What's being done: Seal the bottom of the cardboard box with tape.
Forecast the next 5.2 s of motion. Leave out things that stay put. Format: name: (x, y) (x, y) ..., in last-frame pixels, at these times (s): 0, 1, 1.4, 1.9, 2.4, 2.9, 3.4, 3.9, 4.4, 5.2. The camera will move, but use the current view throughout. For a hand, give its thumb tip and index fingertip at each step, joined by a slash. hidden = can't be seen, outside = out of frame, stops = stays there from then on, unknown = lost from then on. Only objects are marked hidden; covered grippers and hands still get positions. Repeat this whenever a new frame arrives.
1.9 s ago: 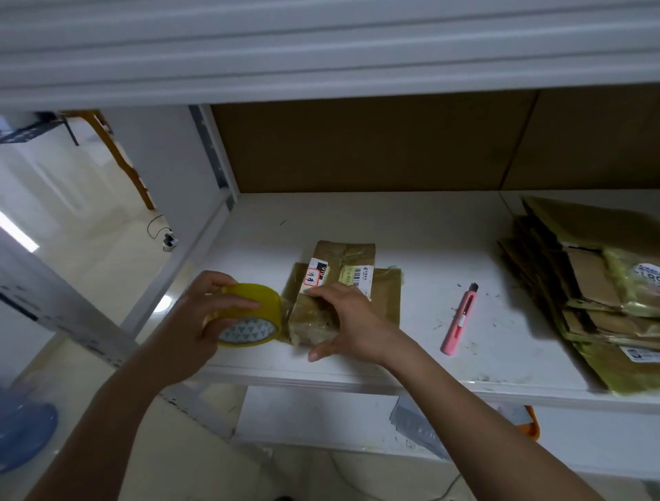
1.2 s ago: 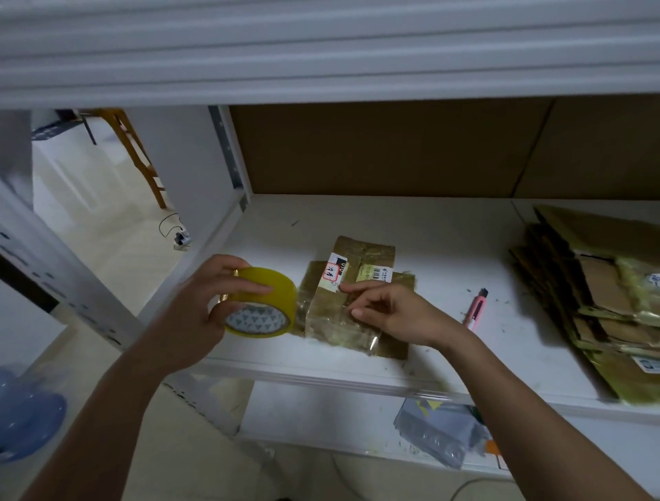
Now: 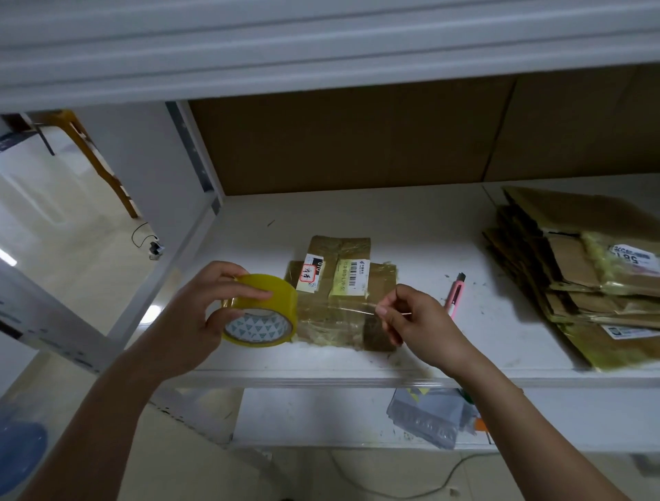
yellow tape roll: (260, 310) (253, 331) (297, 324) (305, 323) (307, 321) (306, 323) (297, 335) (287, 339) stops
small labeled cardboard box: (338, 289) (338, 289) (348, 270) (356, 268) (356, 268) (355, 265) (352, 266) stops
pink utility knife: (453, 301) (453, 301) (453, 301) (453, 301) (453, 301) (453, 301) (453, 301) (453, 301) (449, 308) (361, 293)
left hand: (240, 303)/(263, 289) (246, 323)/(261, 309) (287, 320)/(304, 300) (293, 322)/(307, 301) (307, 313)/(310, 300) (308, 307)/(314, 303) (320, 303)/(312, 296) (314, 298)/(308, 303) (308, 296)/(308, 303) (299, 297)/(304, 302)
right hand: (378, 307)/(380, 315) (369, 318)/(376, 319) (398, 283)/(407, 285) (394, 307)/(397, 272) (366, 328)/(370, 282) (343, 325)/(337, 277) (351, 326)/(338, 293) (345, 320)/(336, 292) (444, 312)/(426, 290) (342, 281)/(334, 273)

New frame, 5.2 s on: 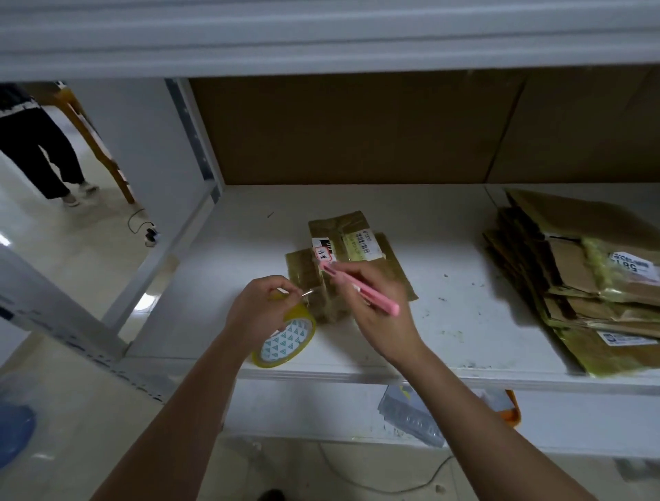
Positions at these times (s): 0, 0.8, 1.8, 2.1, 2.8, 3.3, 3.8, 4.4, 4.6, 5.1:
yellow tape roll: (284, 333) (277, 332) (267, 336) (264, 338) (236, 295) (178, 295) (191, 295) (199, 288) stops
pink utility knife: (360, 288) (352, 327) (442, 312) (441, 303) stops
left hand: (297, 290)/(301, 296) (296, 291)/(295, 297) (293, 294)/(293, 302) (299, 308)/(291, 310) (214, 300)/(228, 281) (199, 288)/(208, 273) (213, 272)/(216, 252) (312, 284)/(323, 292) (315, 296)/(316, 309) (327, 277)/(332, 267)
right hand: (341, 276)/(334, 268) (329, 321)/(334, 329) (446, 324)/(445, 290) (319, 322)/(316, 328) (273, 280)/(275, 298) (255, 280)/(267, 279) (260, 302)/(267, 263) (386, 282)/(379, 271) (394, 297)/(386, 283) (391, 298)/(386, 285)

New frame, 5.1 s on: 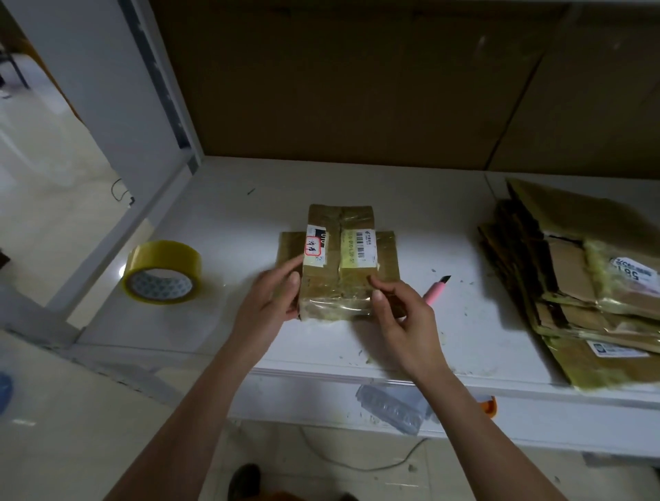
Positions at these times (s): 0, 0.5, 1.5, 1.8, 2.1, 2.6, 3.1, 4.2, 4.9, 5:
small labeled cardboard box: (338, 262) (339, 262) (339, 262) (340, 262) (340, 261) (341, 260) (340, 258) (322, 265) (345, 252) (344, 254)
left hand: (302, 270)/(309, 257) (331, 298)/(335, 277) (311, 310)/(327, 280) (317, 313)/(329, 281) (322, 298)/(329, 274) (335, 282)/(332, 273) (325, 286)/(302, 245) (287, 239)/(255, 210) (304, 284)/(310, 259) (315, 292)/(320, 273)
right hand: (372, 295)/(369, 280) (352, 300)/(371, 284) (368, 312)/(370, 281) (363, 312)/(367, 283) (362, 302)/(368, 284) (339, 286)/(368, 281) (367, 285)/(372, 280) (375, 279)/(374, 272) (331, 305)/(345, 253) (333, 304)/(351, 251)

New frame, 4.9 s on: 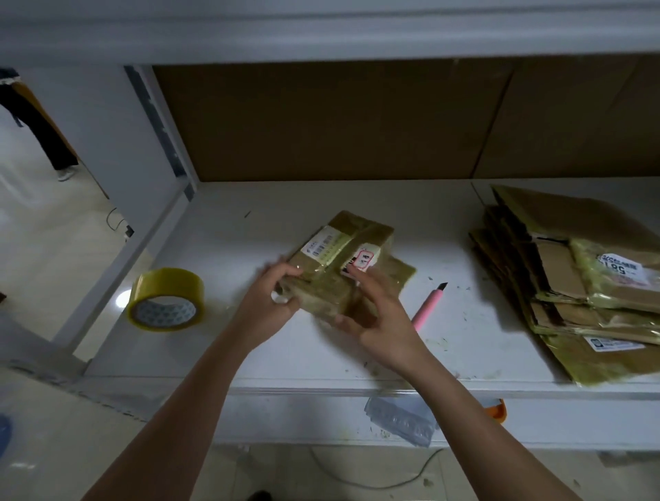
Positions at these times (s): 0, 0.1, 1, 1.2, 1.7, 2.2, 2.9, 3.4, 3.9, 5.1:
yellow tape roll: (166, 299) (166, 299) (166, 299) (166, 299) (166, 299) (166, 299) (166, 299) (167, 299) (146, 305) (243, 290)
small labeled cardboard box: (342, 267) (341, 269) (344, 280) stops
left hand: (304, 301)/(309, 276) (316, 308)/(320, 289) (327, 321)/(334, 290) (325, 321)/(335, 291) (324, 316)/(331, 288) (322, 313)/(330, 290) (320, 296)/(328, 288) (176, 270)/(172, 254) (128, 296)/(144, 297) (231, 290)/(232, 256)
right hand: (332, 320)/(342, 269) (334, 319)/(348, 266) (372, 322)/(360, 284) (375, 317)/(362, 283) (372, 314)/(363, 287) (370, 315)/(361, 295) (369, 309)/(357, 301) (268, 279)/(248, 265) (214, 303)/(203, 302) (328, 262)/(327, 265)

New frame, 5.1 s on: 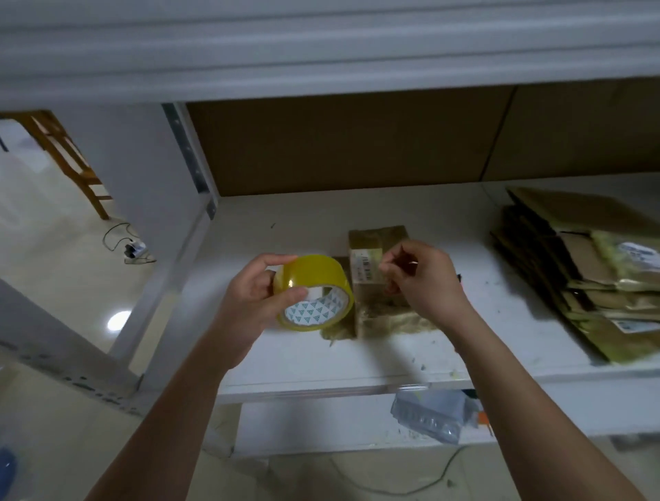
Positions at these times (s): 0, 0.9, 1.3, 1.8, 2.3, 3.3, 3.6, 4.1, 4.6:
yellow tape roll: (313, 292) (333, 326) (335, 327) (335, 326) (345, 326) (312, 338) stops
small labeled cardboard box: (378, 282) (378, 282) (378, 282) (378, 282) (391, 279) stops
pink utility knife: (466, 300) (466, 300) (466, 300) (466, 300) (466, 300) (466, 300) (466, 300) (471, 315) (479, 319)
left hand: (305, 293)/(297, 262) (364, 324)/(349, 292) (364, 323)/(352, 291) (365, 323)/(352, 291) (378, 319)/(362, 290) (357, 316)/(334, 313) (343, 300)/(337, 306) (341, 296)/(335, 302) (337, 299)/(333, 304)
right hand: (382, 263)/(383, 266) (439, 302)/(439, 300) (434, 298)/(444, 276) (440, 341)/(424, 296) (418, 319)/(422, 272) (403, 328)/(390, 288) (397, 325)/(390, 284) (480, 317)/(462, 311) (481, 336)/(477, 309)

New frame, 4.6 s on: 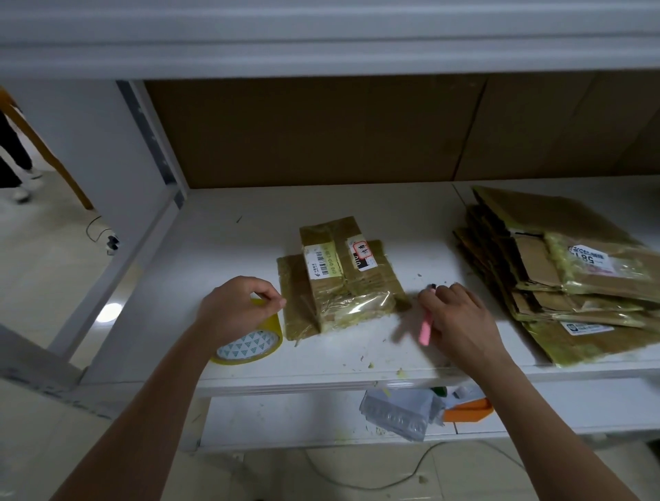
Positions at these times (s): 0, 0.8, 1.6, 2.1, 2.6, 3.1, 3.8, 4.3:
yellow tape roll: (247, 334) (246, 333) (234, 335) (243, 335) (238, 339) (222, 331) (171, 313) (177, 309)
pink utility knife: (427, 318) (337, 317) (341, 310) (428, 307) (426, 315) stops
left hand: (283, 295)/(279, 300) (283, 291)/(276, 302) (269, 294)/(265, 306) (279, 292)/(272, 305) (267, 297)/(260, 308) (225, 302)/(225, 281) (210, 271)/(190, 287) (205, 262)/(191, 255)
right hand: (430, 335)/(426, 307) (316, 308)/(312, 300) (309, 304)/(317, 309) (436, 319)/(426, 284) (310, 334)/(306, 330) (268, 299)/(271, 309) (234, 297)/(250, 305) (244, 285)/(250, 268)

